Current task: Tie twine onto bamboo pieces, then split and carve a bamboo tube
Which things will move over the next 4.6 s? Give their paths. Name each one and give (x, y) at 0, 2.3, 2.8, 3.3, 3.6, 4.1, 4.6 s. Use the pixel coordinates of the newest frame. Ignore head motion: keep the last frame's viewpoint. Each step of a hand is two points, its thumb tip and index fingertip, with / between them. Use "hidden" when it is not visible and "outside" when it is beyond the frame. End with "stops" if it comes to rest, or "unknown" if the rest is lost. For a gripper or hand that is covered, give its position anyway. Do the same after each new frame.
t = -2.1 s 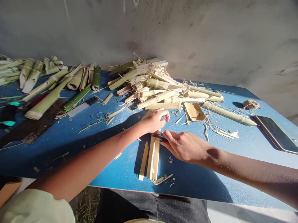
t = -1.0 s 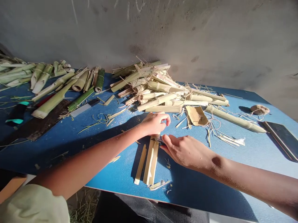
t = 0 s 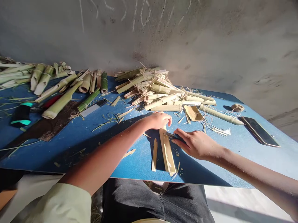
pale carved bamboo tube: (167, 149) (127, 152) (129, 151) (130, 152) (128, 151) stops
blue and black utility knife: (176, 137) hidden (141, 165) (139, 164) (138, 164) (144, 162) (140, 161)
left hand: (167, 120)/(168, 127) (122, 169)/(113, 163) (124, 171)/(120, 164) (125, 172)/(123, 170) (122, 171)/(119, 171) (121, 169)/(115, 172) (121, 168)/(114, 173)

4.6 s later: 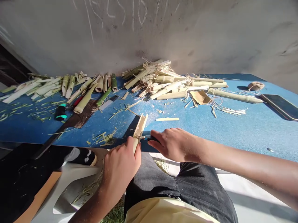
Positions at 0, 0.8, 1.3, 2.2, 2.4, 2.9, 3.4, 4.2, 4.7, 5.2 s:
pale carved bamboo tube: (138, 133) (141, 134) (141, 133) (142, 135) (143, 134) (142, 137) (142, 137) (141, 135) (138, 130) (131, 134)
blue and black utility knife: (150, 138) (157, 136) (153, 138) (154, 139) (163, 118) (170, 121) (157, 136) (162, 120) (156, 109) (141, 126)
left hand: (134, 144)/(130, 149) (136, 144)/(131, 149) (138, 144)/(132, 149) (138, 144)/(133, 144) (138, 144)/(132, 143) (137, 147)/(133, 143) (139, 146)/(134, 140) (136, 140)/(135, 137) (131, 135)/(132, 135) (132, 134)/(131, 138)
right hand: (150, 141)/(156, 140) (160, 139)/(166, 140) (155, 140)/(161, 138) (155, 143)/(161, 141) (165, 123)/(170, 121) (170, 125)/(176, 126) (157, 140)/(162, 139) (159, 127)/(163, 124) (153, 115)/(153, 113) (143, 128)/(144, 126)

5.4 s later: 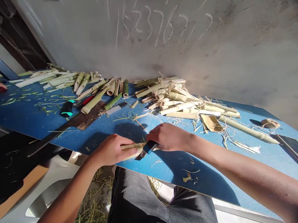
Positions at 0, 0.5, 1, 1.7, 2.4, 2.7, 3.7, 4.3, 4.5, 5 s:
pale carved bamboo tube: (135, 149) (139, 150) (145, 149) (139, 150) (139, 149) (142, 150) (143, 150) (146, 152) (142, 152) (144, 153)
blue and black utility knife: (149, 147) (152, 146) (173, 128) (158, 142) (155, 143) (156, 142) (155, 144) (189, 138) (161, 151) (162, 152)
left hand: (137, 149)/(133, 155) (136, 151)/(138, 151) (136, 151)/(139, 149) (135, 150)/(138, 145) (137, 150)/(136, 145) (136, 151)/(136, 145) (136, 152)/(137, 148) stops
right hand: (153, 143)/(152, 144) (155, 149)/(149, 147) (167, 130)/(172, 131) (155, 147)/(152, 145) (152, 148)/(152, 146) (152, 149)/(151, 146) (152, 152)/(152, 150) (182, 139)/(178, 137) (163, 154)/(155, 155) (165, 153)/(160, 155)

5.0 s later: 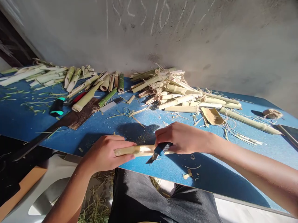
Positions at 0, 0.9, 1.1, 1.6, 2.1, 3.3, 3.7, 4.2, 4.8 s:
pale carved bamboo tube: (141, 151) (142, 149) (142, 149) (145, 147) (150, 146) (146, 152) (148, 153) (152, 152) (149, 152)
blue and black utility knife: (161, 149) (211, 122) (205, 123) (178, 144) (179, 145) (180, 154) (184, 152) (183, 149) (184, 154)
left hand: (133, 153)/(135, 147) (131, 150)/(134, 141) (131, 151)/(134, 142) (140, 151)/(145, 138) (155, 152)/(158, 156) (157, 159)/(163, 161) (155, 160)/(154, 167) (146, 155)/(138, 158) (137, 158)/(142, 158)
right hand: (163, 150)/(158, 152) (206, 122)/(207, 121) (199, 123)/(204, 123) (168, 148)/(168, 144) (170, 149)/(168, 144) (175, 158)/(178, 157) (178, 158)/(178, 157) (176, 155)/(179, 155) (176, 159)/(179, 159)

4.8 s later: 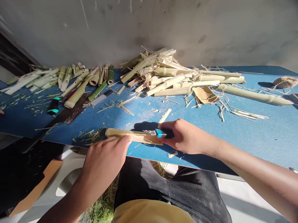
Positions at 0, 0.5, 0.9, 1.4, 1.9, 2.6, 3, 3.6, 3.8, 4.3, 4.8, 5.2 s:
pale carved bamboo tube: (134, 136) (133, 134) (136, 131) (138, 129) (139, 127) (135, 126) (140, 125) (138, 123) stops
blue and black utility knife: (163, 133) (165, 131) (166, 125) (168, 124) (197, 112) (163, 119) (186, 109) (206, 105) (221, 116) stops
tan sandpaper piece: (205, 95) (205, 95) (205, 95) (205, 95) (205, 95) (205, 95) (205, 95) (205, 95) (205, 95) (205, 95) (205, 95) (201, 91)
left hand: (122, 142)/(128, 142) (119, 138)/(128, 139) (124, 129)/(126, 132) (101, 127)/(101, 130) (126, 129)/(125, 124) (128, 132)/(125, 131) (127, 131)/(124, 130) (126, 130)/(124, 127) stops
right hand: (160, 140)/(164, 140) (164, 137)/(162, 133) (154, 132)/(169, 133) (160, 131)/(168, 134) (188, 118)/(192, 115) (155, 125)/(159, 119) (181, 112)/(182, 111) (194, 110)/(197, 101) (169, 117)/(167, 106) (177, 96)/(176, 98) (231, 79)/(244, 76) (202, 91)/(203, 94)

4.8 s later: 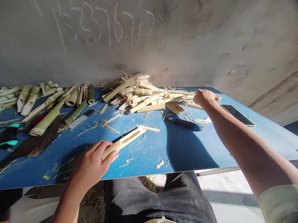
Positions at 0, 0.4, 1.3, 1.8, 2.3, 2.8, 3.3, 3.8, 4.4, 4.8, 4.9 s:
tan sandpaper piece: (175, 108) (171, 106) (126, 133) (131, 129) (122, 139) (116, 134) (118, 131) (114, 130) (125, 124) (113, 132) (113, 131)
left hand: (114, 150)/(112, 148) (114, 149)/(112, 148) (115, 150)/(112, 151) (123, 148)/(117, 152) (122, 148)/(116, 154) (122, 141)/(117, 145) (117, 147)/(114, 147) stops
right hand: (188, 97)/(195, 95) (172, 107)/(173, 108) (133, 135)/(131, 132) (132, 137)/(124, 134) (128, 149)/(119, 140) (129, 149)/(119, 134) (128, 136)/(119, 132) (125, 137)/(117, 132) (129, 131)/(122, 127) (123, 138)/(115, 134) (122, 137)/(115, 131)

